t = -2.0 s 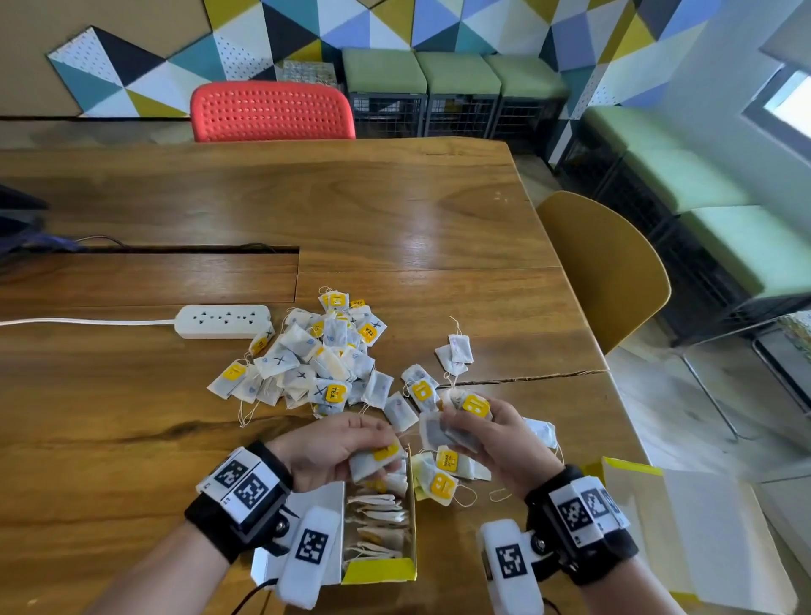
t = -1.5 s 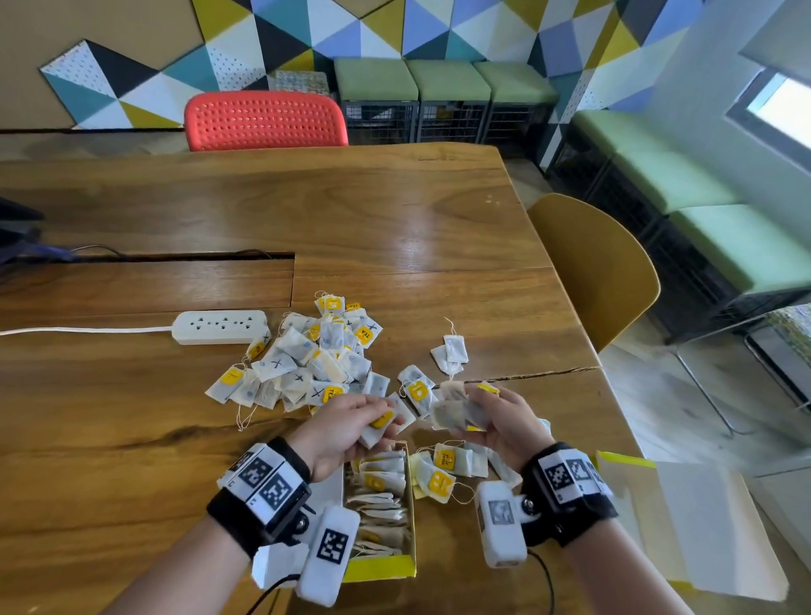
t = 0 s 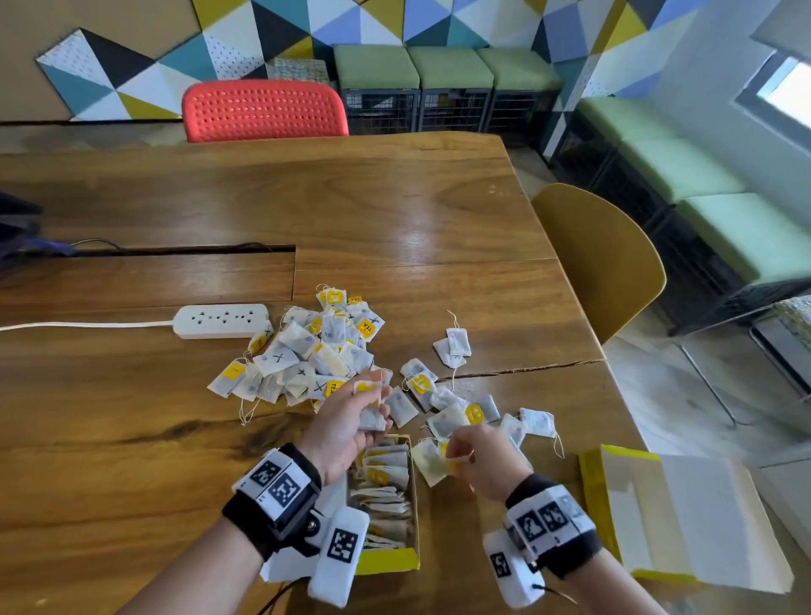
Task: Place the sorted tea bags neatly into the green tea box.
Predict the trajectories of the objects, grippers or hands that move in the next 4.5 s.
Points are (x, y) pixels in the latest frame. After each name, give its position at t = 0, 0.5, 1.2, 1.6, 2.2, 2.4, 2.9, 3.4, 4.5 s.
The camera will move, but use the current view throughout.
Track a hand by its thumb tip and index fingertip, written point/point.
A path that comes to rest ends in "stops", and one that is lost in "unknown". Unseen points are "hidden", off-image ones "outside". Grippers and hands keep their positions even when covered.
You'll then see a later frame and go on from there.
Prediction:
stack of yellow-tagged tea bags: (371, 408) (399, 432) (372, 419) (386, 408) (374, 409) (369, 412) (371, 421) (371, 422) (391, 453)
white tea bag with yellow tag: (452, 462) (400, 418) hidden hidden hidden hidden hidden hidden hidden
white tea bag with yellow tag: (428, 462) (428, 462) (431, 435) (390, 401) (379, 409) hidden hidden hidden hidden
white tea bag with yellow tag: (450, 457) (450, 457) (450, 457) (450, 457) (450, 457) (450, 457) (454, 454) (445, 443) (396, 459)
left hand: (382, 386)/(393, 372) (398, 373)/(430, 405) (381, 385)/(392, 380) (384, 382)/(402, 376) (362, 366)/(382, 369) (346, 356)/(376, 363) (385, 398)/(388, 379) (359, 368)/(373, 398) (383, 418)/(394, 405)
right hand: (455, 457)/(446, 456) (404, 396)/(410, 378) (436, 428)/(432, 421) (380, 409)/(381, 389) (397, 406)/(402, 388) (412, 411)/(410, 400) (465, 444)/(458, 435) (445, 436)/(453, 436) (400, 460)/(414, 446)

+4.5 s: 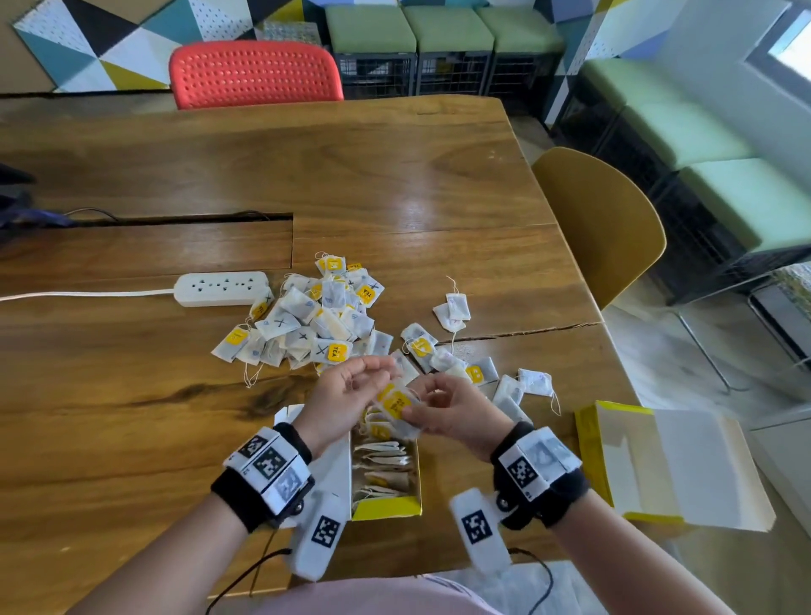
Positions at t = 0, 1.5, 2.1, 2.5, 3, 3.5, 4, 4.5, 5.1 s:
open yellow-green box of tea bags: (384, 463) (385, 451) (391, 450) (394, 449) (384, 447) stops
stack of yellow-tagged tea bags: (393, 408) (391, 442) (403, 447) hidden hidden hidden hidden hidden hidden
small bunch of white tea bags: (451, 381) (451, 381) (451, 381) (451, 381) (451, 381) (448, 372) (359, 410) (388, 383) (373, 391)
left hand: (385, 375)/(395, 363) (380, 478)/(380, 441) (408, 460)/(403, 437) (408, 437)/(402, 433) (342, 411)/(343, 392) (306, 432)/(302, 417) (372, 412)/(363, 399) (338, 403)/(354, 390) (372, 394)/(376, 388)
right hand: (402, 415)/(415, 402) (404, 452)/(414, 420) (427, 454)/(431, 457) (423, 453)/(430, 456) (458, 377)/(455, 361) (443, 378)/(455, 377) (371, 417)/(362, 389) (399, 375)/(412, 377) (381, 386)/(399, 392)

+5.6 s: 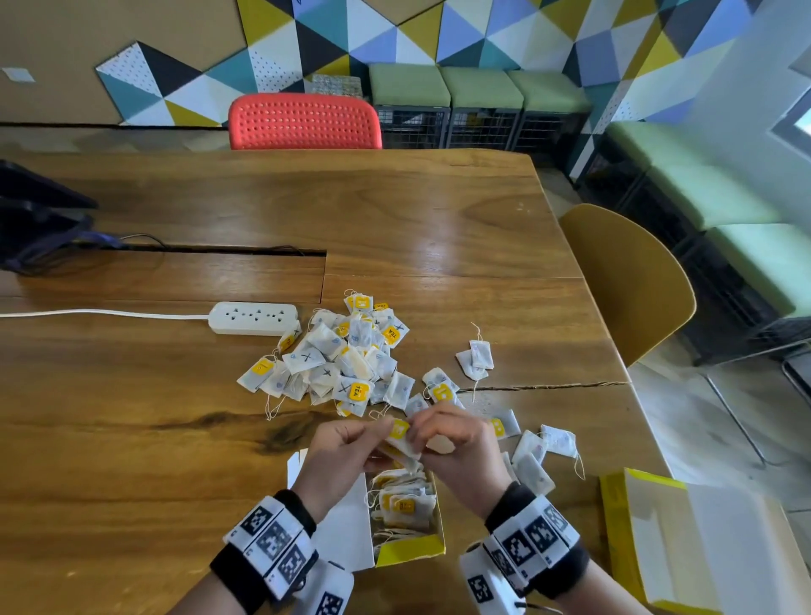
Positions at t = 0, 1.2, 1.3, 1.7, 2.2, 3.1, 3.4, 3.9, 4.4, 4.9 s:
small bunch of white tea bags: (402, 437) (332, 404) (343, 409) (360, 405) (389, 410) (384, 424) (390, 417) (337, 422) (348, 424) (369, 411)
pair of yellow-tagged tea bags: (441, 388) (441, 390) (440, 387) (439, 372) (413, 414) (400, 397) (393, 398) hidden hidden hidden
white tea bag: (417, 406) (417, 406) (417, 406) (417, 406) (417, 406) (417, 406) (417, 406) (417, 406) (421, 409) (374, 401)
left hand: (387, 419)/(402, 439) (346, 398)/(350, 371) (355, 404)/(365, 385) (376, 392)/(384, 385) (380, 376)/(402, 376) (374, 375)/(399, 371) (385, 378)/(405, 376) (353, 393)/(359, 377) (354, 384)/(365, 379) (370, 370)/(380, 375)
right hand: (413, 447)/(418, 450) (440, 397)/(450, 378) (442, 397)/(451, 391) (438, 381)/(446, 372) (398, 446)/(414, 430) (406, 398)/(419, 393) (397, 397)/(406, 401) (434, 392)/(431, 377) (425, 418)/(431, 406) (373, 396)/(375, 389)

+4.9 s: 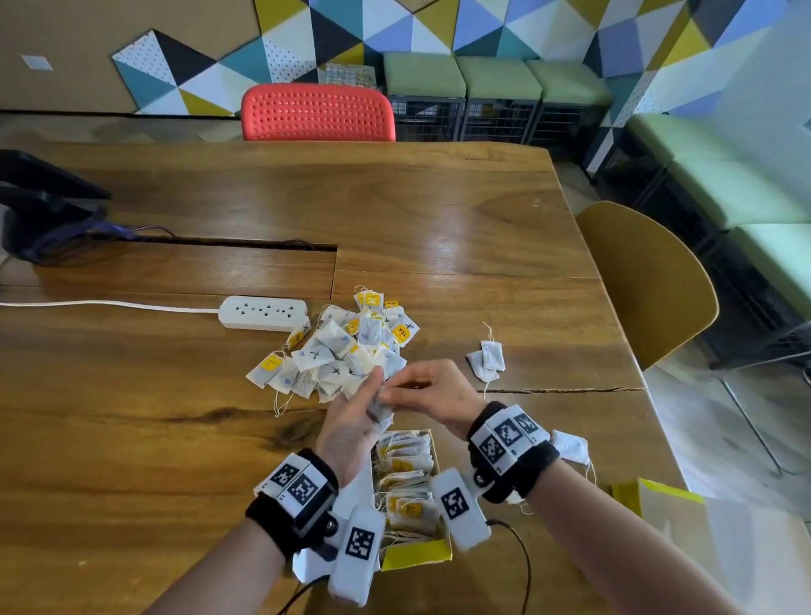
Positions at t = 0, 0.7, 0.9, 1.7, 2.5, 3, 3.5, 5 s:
small bunch of white tea bags: (378, 413) (365, 414) (370, 419) (405, 424) (414, 509) (428, 519) (424, 515) hidden
white tea bag: (410, 392) (411, 393) (410, 358) (411, 416) hidden hidden hidden hidden
small stack of tea bags: hidden hidden hidden (554, 497) (554, 497) (554, 497) (554, 497) (476, 475)
left hand: (380, 371)/(390, 376) (361, 377)/(372, 388) (365, 374)/(378, 388) (405, 395)/(423, 382) (414, 540)/(413, 492) (431, 529)/(449, 502) (418, 547)/(437, 488) (462, 435)/(479, 448)
right hand: (382, 398)/(384, 391) (416, 389)/(424, 383) (412, 353)/(419, 355) (402, 421)/(394, 429) (429, 530)/(432, 506) (441, 541)/(439, 537) (442, 554)/(434, 545) (466, 479)/(461, 465)

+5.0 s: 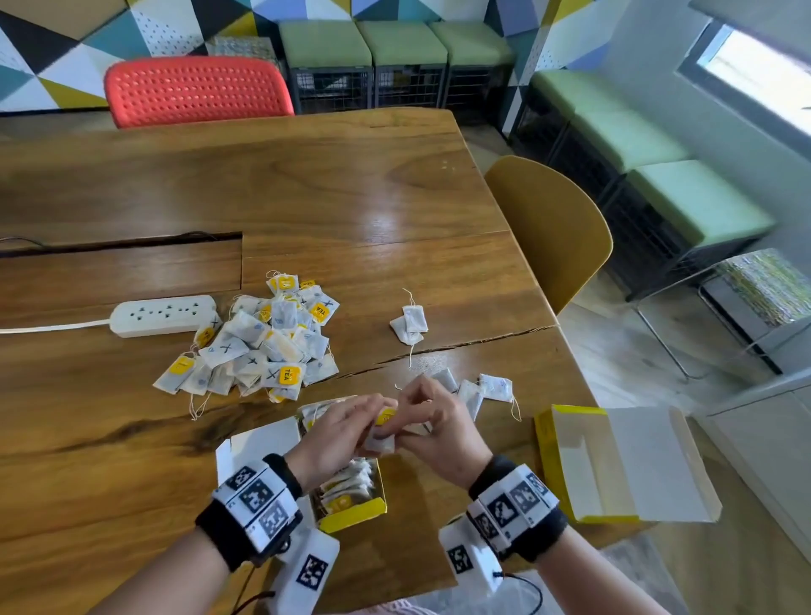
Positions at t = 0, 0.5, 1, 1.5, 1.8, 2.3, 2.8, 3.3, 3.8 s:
small stack of tea bags: (381, 430) (357, 418) (378, 415) (389, 430) (374, 422) (328, 407) (336, 399) (335, 364) (314, 365)
white tea bag with yellow tag: (470, 397) (466, 400) (398, 423) (389, 427) hidden hidden hidden hidden hidden
two white tea bags with strings: (411, 323) (411, 323) (411, 323) (411, 323) (411, 323) (403, 314) (399, 328) (380, 345) (399, 330)
left hand: (379, 398)/(399, 407) (372, 398)/(383, 400) (375, 378)/(401, 396) (373, 363)/(423, 411) (390, 403)/(401, 416) (342, 373)/(351, 381) (348, 369)/(358, 377) (380, 354)/(374, 356) (357, 363)/(358, 362)
right hand: (385, 438)/(379, 425) (471, 400)/(465, 385) (409, 406)/(402, 400) (401, 404)/(400, 408) (451, 352)/(430, 346) (405, 332)/(400, 322) (408, 340)/(406, 317) (382, 362)/(377, 344) (409, 325)/(406, 315)

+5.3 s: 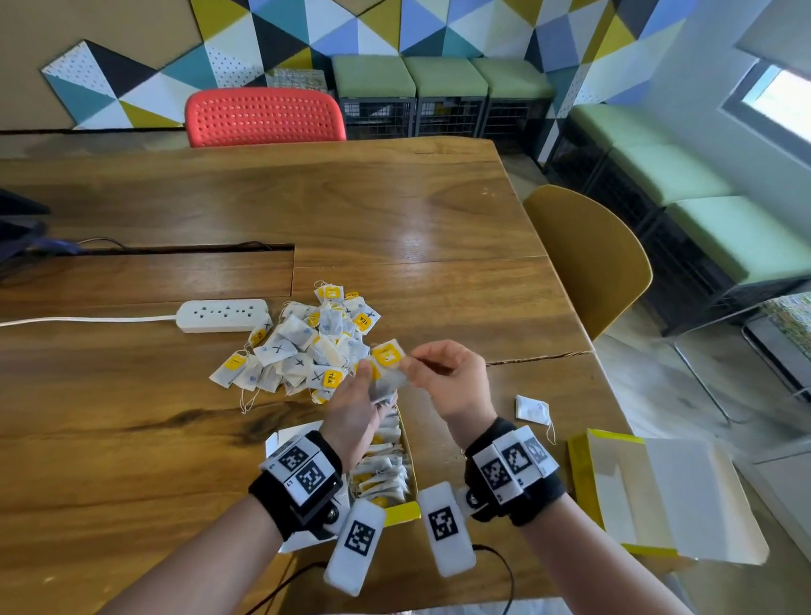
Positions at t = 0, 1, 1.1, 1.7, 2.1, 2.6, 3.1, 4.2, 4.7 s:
small stack of tea bags: (384, 380) (390, 441) (388, 446) (390, 481) (397, 486) (402, 486) (405, 480) hidden hidden
left hand: (368, 361)/(388, 365) (403, 446)/(402, 429) (394, 447)/(395, 434) (391, 497)/(393, 463) (409, 514)/(403, 487) (410, 497)/(412, 464) (403, 504)/(406, 445) (392, 487)/(411, 462) (396, 461)/(404, 444)
right hand: (402, 363)/(411, 358) (395, 462)/(406, 434) (403, 469)/(416, 440) (412, 523)/(409, 521) (413, 520)/(411, 520) (414, 513)/(413, 514) (407, 508)/(405, 465) (401, 511)/(398, 508) (396, 487)/(391, 491)

